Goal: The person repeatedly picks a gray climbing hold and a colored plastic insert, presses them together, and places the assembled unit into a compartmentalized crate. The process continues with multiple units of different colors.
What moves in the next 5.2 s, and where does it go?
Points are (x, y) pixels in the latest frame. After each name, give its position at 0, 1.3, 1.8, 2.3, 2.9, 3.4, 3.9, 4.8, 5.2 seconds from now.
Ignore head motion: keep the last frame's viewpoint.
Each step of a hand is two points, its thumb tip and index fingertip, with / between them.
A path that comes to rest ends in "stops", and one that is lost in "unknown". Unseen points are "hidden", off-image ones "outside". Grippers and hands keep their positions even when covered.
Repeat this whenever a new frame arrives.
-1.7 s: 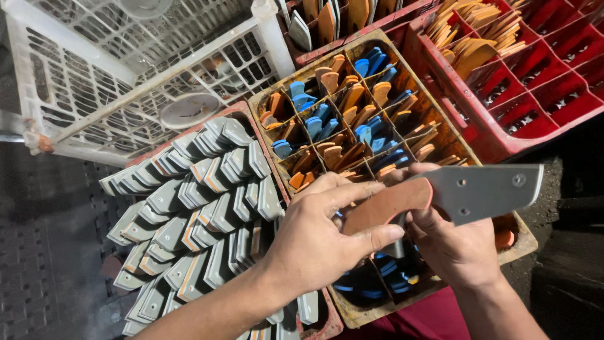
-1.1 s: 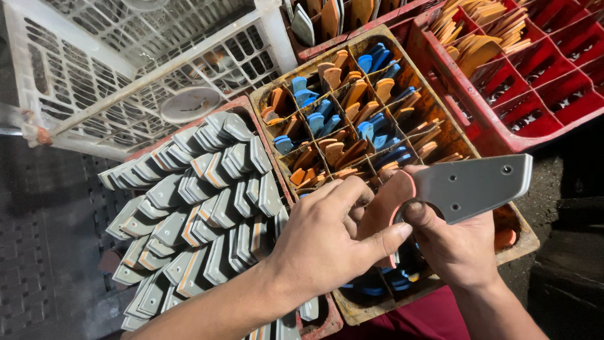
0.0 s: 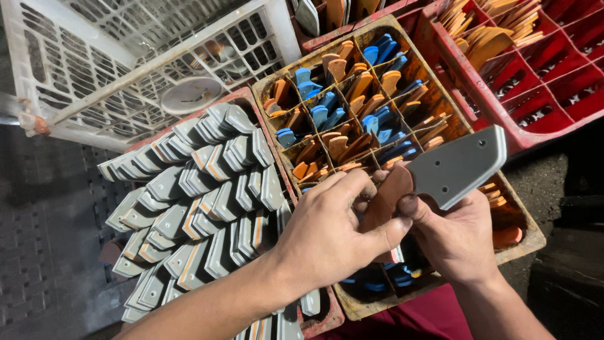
gray curved plate with holes: (435, 175) (440, 170) (448, 181) (472, 179) (480, 195) (453, 187) (447, 181) (450, 190) (417, 198)
reddish-orange curved insert: (387, 198) (401, 192) (403, 199) (411, 200) (408, 213) (393, 202) (390, 201) (398, 195) (385, 198)
left hand: (408, 226)/(377, 203) (398, 214)/(397, 206) (403, 219)/(392, 196) (411, 232)/(411, 204) (410, 238)/(409, 231) (404, 233)/(401, 231) (402, 233)/(403, 224) (410, 236)/(402, 203) (385, 236)/(394, 220)
right hand: (408, 201)/(404, 177) (414, 196)/(413, 180) (422, 201)/(418, 181) (432, 204)/(420, 171) (450, 224)/(421, 146) (413, 204)/(410, 167) (411, 203)/(412, 167) (409, 205)/(417, 173) (389, 206)/(390, 176)

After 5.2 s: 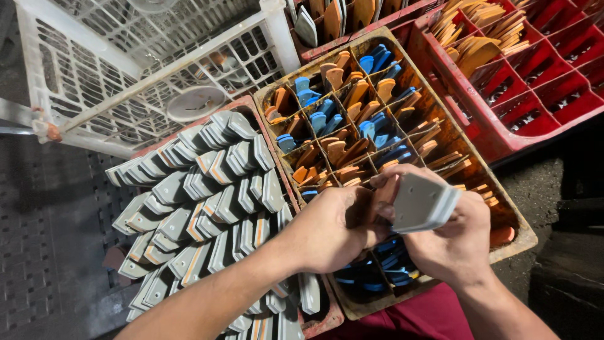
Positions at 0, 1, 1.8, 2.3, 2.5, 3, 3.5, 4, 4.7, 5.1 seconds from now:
gray curved plate with holes: (412, 200) (449, 189) (432, 186) (433, 191) (436, 187) (421, 173) (413, 153) (447, 173) (448, 136) (440, 130)
reddish-orange curved insert: (381, 200) (397, 204) (393, 198) (391, 197) (395, 203) (387, 208) (384, 185) (401, 218) (391, 175) (397, 169)
left hand: (383, 238)/(391, 222) (397, 219)/(397, 227) (399, 232)/(392, 232) (393, 234)/(387, 229) (396, 243)/(395, 239) (397, 242)/(381, 220) (385, 214)/(378, 205) (390, 211)/(408, 228) (384, 194)/(382, 181) (387, 196)/(378, 181)
right hand: (386, 208)/(386, 179) (411, 205)/(422, 172) (401, 204)/(400, 197) (394, 202)/(399, 173) (421, 215)/(404, 155) (418, 202)/(414, 173) (404, 188)/(408, 161) (441, 210)/(435, 168) (464, 179)/(441, 194) (434, 174)/(403, 154)

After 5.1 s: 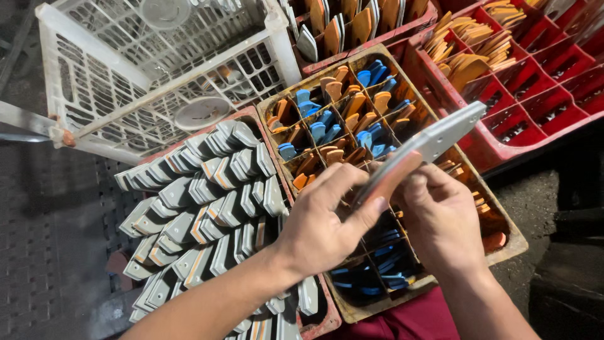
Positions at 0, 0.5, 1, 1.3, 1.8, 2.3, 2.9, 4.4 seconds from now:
gray curved plate with holes: (429, 144) (416, 171) (364, 175) (362, 183) (372, 201) (390, 165) (371, 181) (370, 183)
reddish-orange curved insert: (390, 179) (378, 189) (353, 197) (357, 216) (361, 261) (374, 220) (372, 230) (367, 223)
reddish-orange curved insert: (494, 242) (494, 242) (483, 243) (475, 237) (424, 208) (419, 202) (399, 216) (378, 221)
left hand: (380, 204)/(371, 190) (379, 217)/(374, 170) (358, 198)/(364, 172) (365, 211)/(376, 197) (382, 232)/(391, 218) (372, 211)/(381, 196) (377, 216)/(385, 196) (380, 229)/(388, 195)
right hand: (424, 185)/(397, 165) (397, 190)/(392, 172) (509, 248)/(486, 230) (495, 241)/(477, 226) (479, 172)/(479, 198) (428, 193)/(432, 159) (397, 212)/(394, 176) (380, 209)/(381, 182)

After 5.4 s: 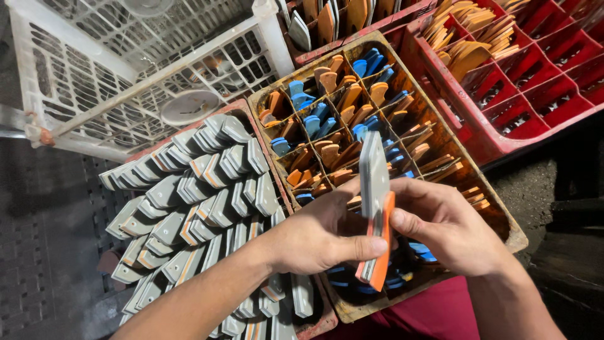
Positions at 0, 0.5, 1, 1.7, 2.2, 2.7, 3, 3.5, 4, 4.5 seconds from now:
gray curved plate with holes: (375, 184) (395, 156) (422, 154) (409, 162) (440, 159) (489, 176) (501, 188) (465, 153) (479, 158) (473, 142)
reddish-orange curved insert: (368, 236) hidden hidden hidden (381, 211) (418, 227) (402, 220) (404, 197) (420, 201) (405, 157)
reddish-orange curved insert: (383, 241) (389, 213) (413, 214) (405, 221) (402, 215) (440, 232) (420, 242) (420, 219) (430, 227) hidden
left hand: (382, 248)/(390, 190) (372, 237)/(368, 222) (402, 292)/(382, 220) (394, 276)/(363, 243) (383, 244)/(367, 222) (411, 294)/(388, 235) (373, 135)/(412, 170) (425, 146)/(415, 132) (448, 163)/(428, 159) (385, 145)/(375, 154)
right hand: (395, 216)/(373, 194) (413, 195)/(415, 181) (448, 192)/(435, 185) (435, 195)/(431, 194) (433, 190)/(412, 163) (557, 172)/(460, 198) (585, 142)/(453, 175) outside/(425, 147) (593, 144)/(441, 157) (463, 164)/(450, 126)

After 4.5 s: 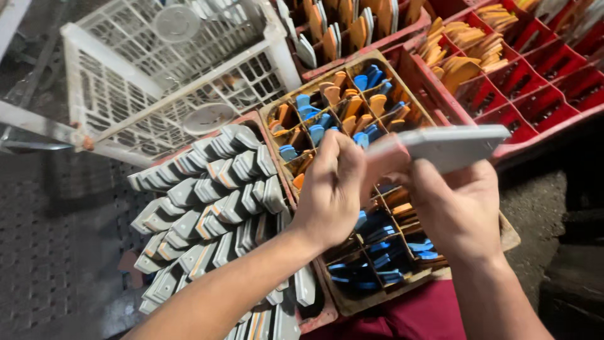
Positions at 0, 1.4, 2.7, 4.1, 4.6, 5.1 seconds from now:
gray curved plate with holes: (434, 149) (391, 195) (374, 208) (178, 71) hidden hidden
reddish-orange curved insert: (380, 162) (371, 204) (361, 212) hidden hidden hidden
left hand: (357, 149)/(357, 161) (392, 237)/(384, 213) (343, 176)/(369, 235) (190, 56)/(179, 62) (197, 97)/(180, 71) (333, 204)/(312, 202)
right hand: (428, 168)/(420, 138) (400, 177)/(387, 176) (380, 161)/(384, 176) (488, 160)/(488, 158) (512, 211)/(508, 197) (483, 229)/(478, 208)

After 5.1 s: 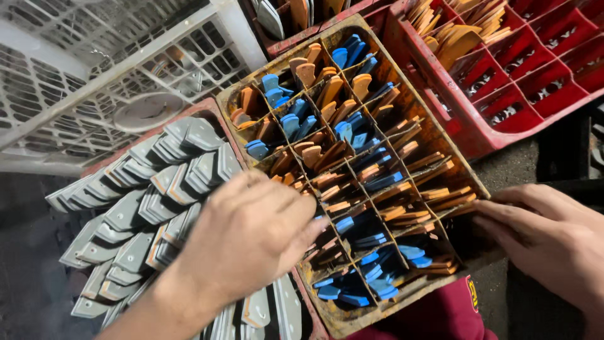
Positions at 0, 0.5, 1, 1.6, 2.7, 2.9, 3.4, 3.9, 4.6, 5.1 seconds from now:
light orange curved insert: hidden (462, 220) (396, 240) (321, 238) (344, 223) (318, 237) (318, 237) (318, 237) (318, 237) hidden
orange curved insert: hidden (464, 226) (402, 251) (347, 229) (477, 243) (469, 237) (251, 282) (221, 264) (264, 212) (345, 207)
gray curved plate with holes: hidden hidden hidden outside outside outside outside outside outside (439, 171)
left hand: (319, 219)/(294, 218) (299, 251)/(277, 247) (374, 291)/(353, 205) (318, 267)/(319, 215) (340, 240)/(317, 210) (281, 257)/(274, 230) (256, 329)/(240, 272) (233, 294)/(215, 237) (273, 238)/(262, 200) (355, 233)/(339, 189)
right hand: (482, 223)/(479, 201) (485, 237)/(482, 223) (454, 260)/(447, 230) (348, 253)/(343, 199) (529, 228)/(489, 189) (498, 214)/(471, 189) outside/(259, 265) outside outside/(373, 262) (415, 204)/(420, 126)

